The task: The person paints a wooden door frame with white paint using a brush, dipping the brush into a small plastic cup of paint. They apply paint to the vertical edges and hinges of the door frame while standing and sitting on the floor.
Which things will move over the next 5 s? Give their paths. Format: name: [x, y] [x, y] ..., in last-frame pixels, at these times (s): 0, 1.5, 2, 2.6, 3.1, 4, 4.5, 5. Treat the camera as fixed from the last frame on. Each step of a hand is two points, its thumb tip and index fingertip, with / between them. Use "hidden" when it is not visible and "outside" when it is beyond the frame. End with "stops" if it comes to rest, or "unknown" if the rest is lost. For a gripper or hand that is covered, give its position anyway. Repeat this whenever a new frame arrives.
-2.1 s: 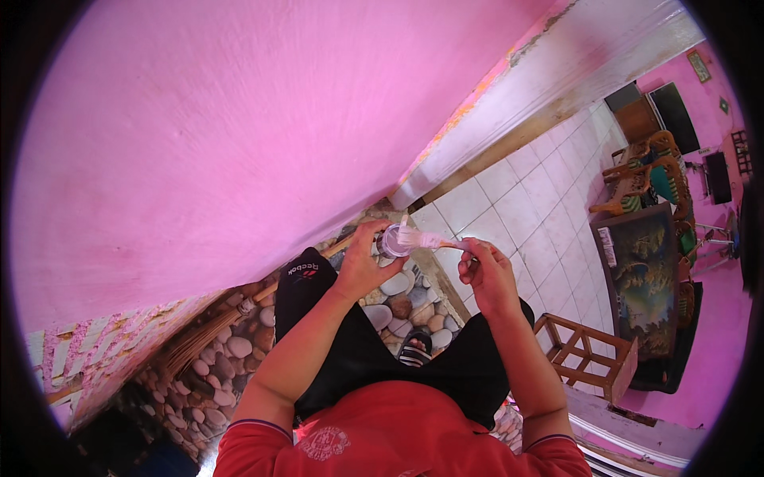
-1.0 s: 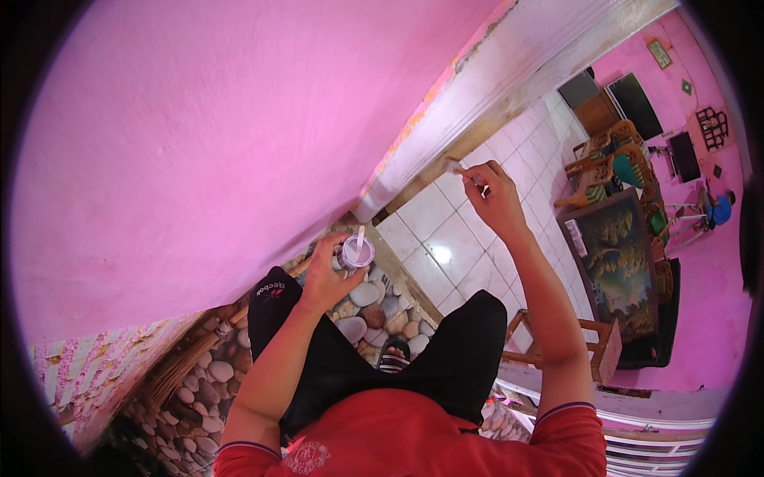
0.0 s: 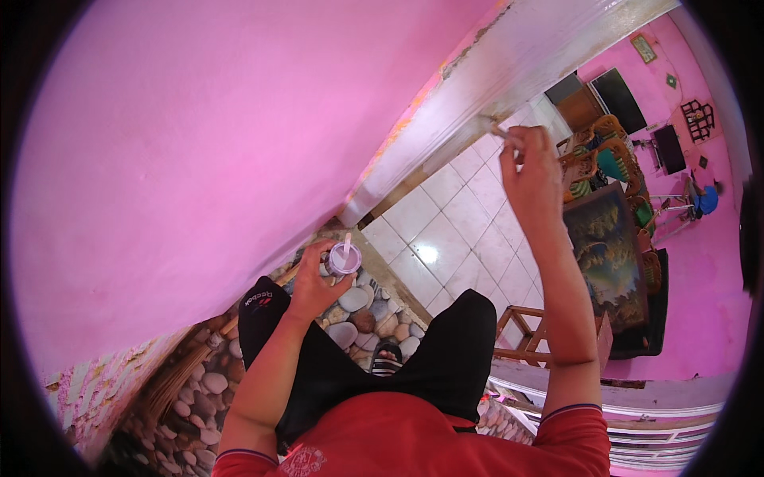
paintbrush: [503, 134] [621, 75] [683, 44] hidden [683, 34] [454, 175] [430, 190] [411, 196]
right hand: [510, 148]/[512, 138] [655, 86]/[658, 80] unknown

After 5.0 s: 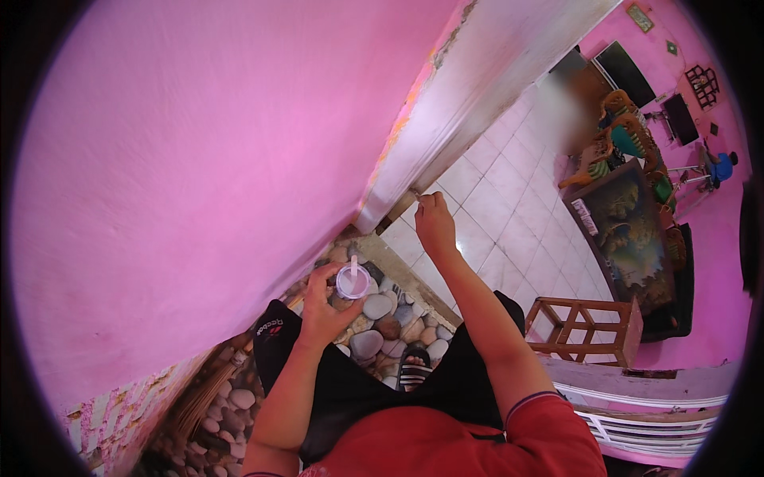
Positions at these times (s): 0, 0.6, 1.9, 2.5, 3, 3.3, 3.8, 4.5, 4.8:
small plastic paint cup with stirrer: [352, 283] [349, 298] [353, 280] [353, 278] [347, 280] [347, 279] [345, 282] [339, 301] [346, 303]
paintbrush: [419, 196] [400, 216] [421, 227] [384, 278] [387, 275] [386, 276] [429, 222] [404, 216] [397, 220]
left hand: [362, 298]/[339, 267] [360, 314]/[336, 281] [363, 297]/[341, 265] [361, 296]/[344, 263] [358, 296]/[336, 263] [358, 296]/[334, 262] [355, 298]/[330, 265] [347, 315]/[324, 284] [353, 319]/[330, 286]
right hand: [421, 206]/[422, 199] [403, 224]/[404, 218] [434, 232]/[438, 227] [402, 282]/[402, 272] [411, 273]/[409, 266] [419, 273]/[411, 273] [453, 226]/[448, 226] [406, 223]/[406, 216] [398, 228]/[398, 221]

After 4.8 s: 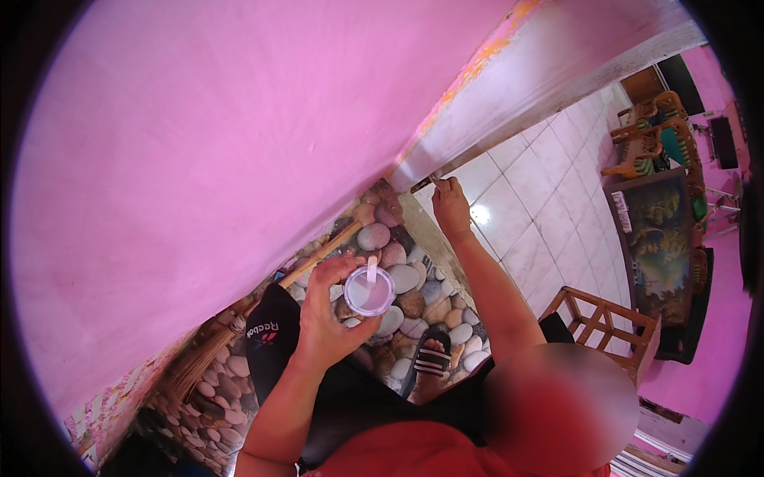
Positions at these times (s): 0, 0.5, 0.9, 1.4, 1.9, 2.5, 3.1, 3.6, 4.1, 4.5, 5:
small plastic paint cup with stirrer: [369, 290] [367, 293] [367, 295] [373, 280] [361, 281] [363, 276] [363, 273] [368, 272] [368, 266] [364, 259] [373, 261]
paintbrush: [437, 181] [437, 183] [441, 181] [452, 176] [455, 171] [502, 153] [456, 173] [484, 158] [487, 157] [502, 206] [413, 287]
left hand: [375, 309]/[351, 268] [374, 313]/[351, 272] [374, 314]/[351, 273] [385, 300]/[356, 259] [376, 301]/[346, 259] [374, 296]/[346, 255] [374, 294]/[346, 250] [377, 293]/[349, 250] [378, 285]/[353, 244] [377, 280]/[349, 240] [381, 283]/[361, 238]
right hand: [438, 191]/[439, 182] [439, 194]/[439, 187] [441, 190]/[443, 183] [456, 191]/[457, 183] [458, 192]/[458, 182] [503, 178]/[506, 163] [461, 192]/[461, 183] [489, 177]/[488, 167] [492, 179]/[493, 167] [522, 222]/[529, 214] [435, 301]/[436, 283]

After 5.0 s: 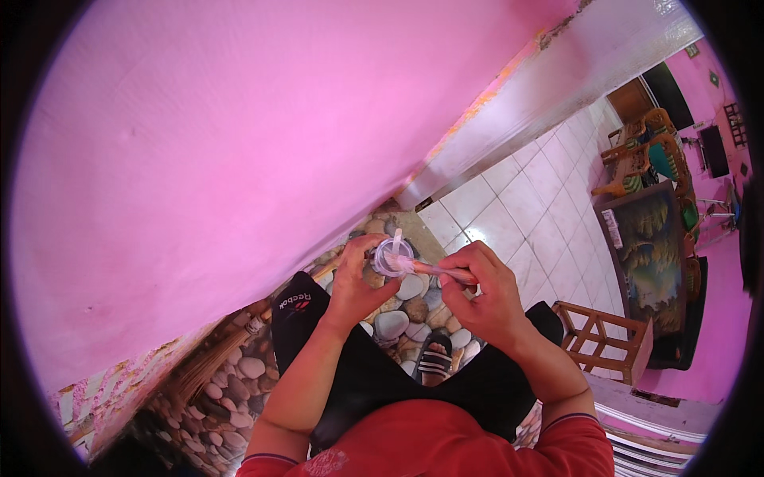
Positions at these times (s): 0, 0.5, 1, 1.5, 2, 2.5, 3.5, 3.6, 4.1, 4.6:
paintbrush: [430, 268] [437, 254] [487, 216] [518, 165] [504, 166] [548, 143] [636, 107] [663, 96] hidden hidden
right hand: [446, 279]/[447, 264] [469, 256]/[463, 250] [520, 230]/[511, 224] [525, 180]/[531, 173] [506, 183]/[508, 173] [551, 166]/[557, 154] [645, 125]/[653, 114] [664, 116]/[671, 106] unknown

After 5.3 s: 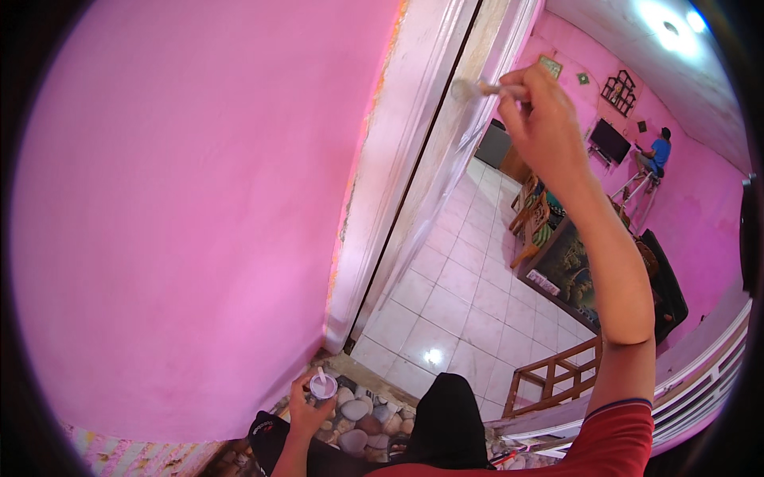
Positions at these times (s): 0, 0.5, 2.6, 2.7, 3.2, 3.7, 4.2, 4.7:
small plastic paint cup with stirrer: [322, 386] [365, 406] outside outside outside [298, 421] [280, 466] outside
paintbrush: [489, 89] [491, 72] outside outside outside outside outside [513, 208]
left hand: [336, 398]/[312, 379] [382, 420]/[346, 388] outside outside outside/[223, 474] [404, 448]/[234, 374] outside/[203, 401] outside
right hand: [508, 95]/[510, 86] [511, 95]/[509, 75] outside outside outside outside outside [535, 208]/[528, 204]

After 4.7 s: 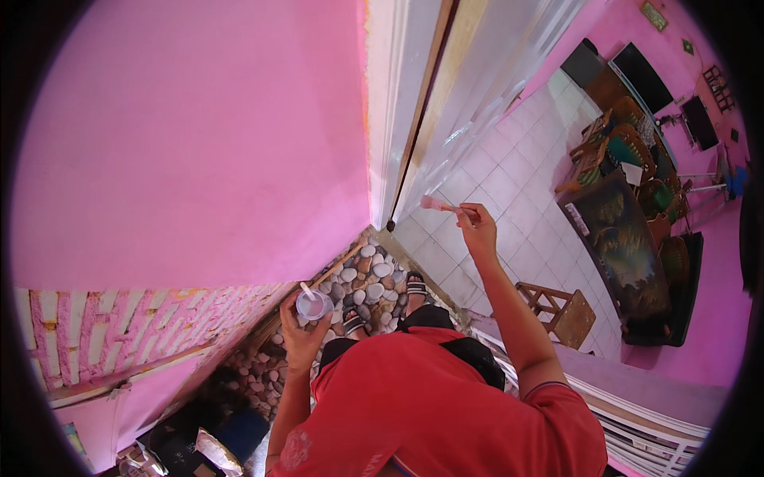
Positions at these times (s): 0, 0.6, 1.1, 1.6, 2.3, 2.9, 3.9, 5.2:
small plastic paint cup with stirrer: [313, 306] [324, 291] [345, 282] [341, 278] [337, 286] [366, 289] stops
paintbrush: [446, 207] [428, 181] [426, 142] [423, 156] [430, 127] [474, 21] [475, 11] [437, 120]
left hand: [329, 316]/[299, 295] [342, 303]/[312, 280] [364, 292]/[333, 273] [361, 287]/[330, 267] [357, 297]/[325, 279] [382, 296]/[350, 281] stops
right hand: [460, 211]/[461, 206] [439, 186]/[440, 185] [434, 149]/[436, 146] [430, 161]/[435, 153] [444, 151]/[433, 138] [496, 69]/[493, 42] [498, 57]/[497, 35] [455, 141]/[446, 131]

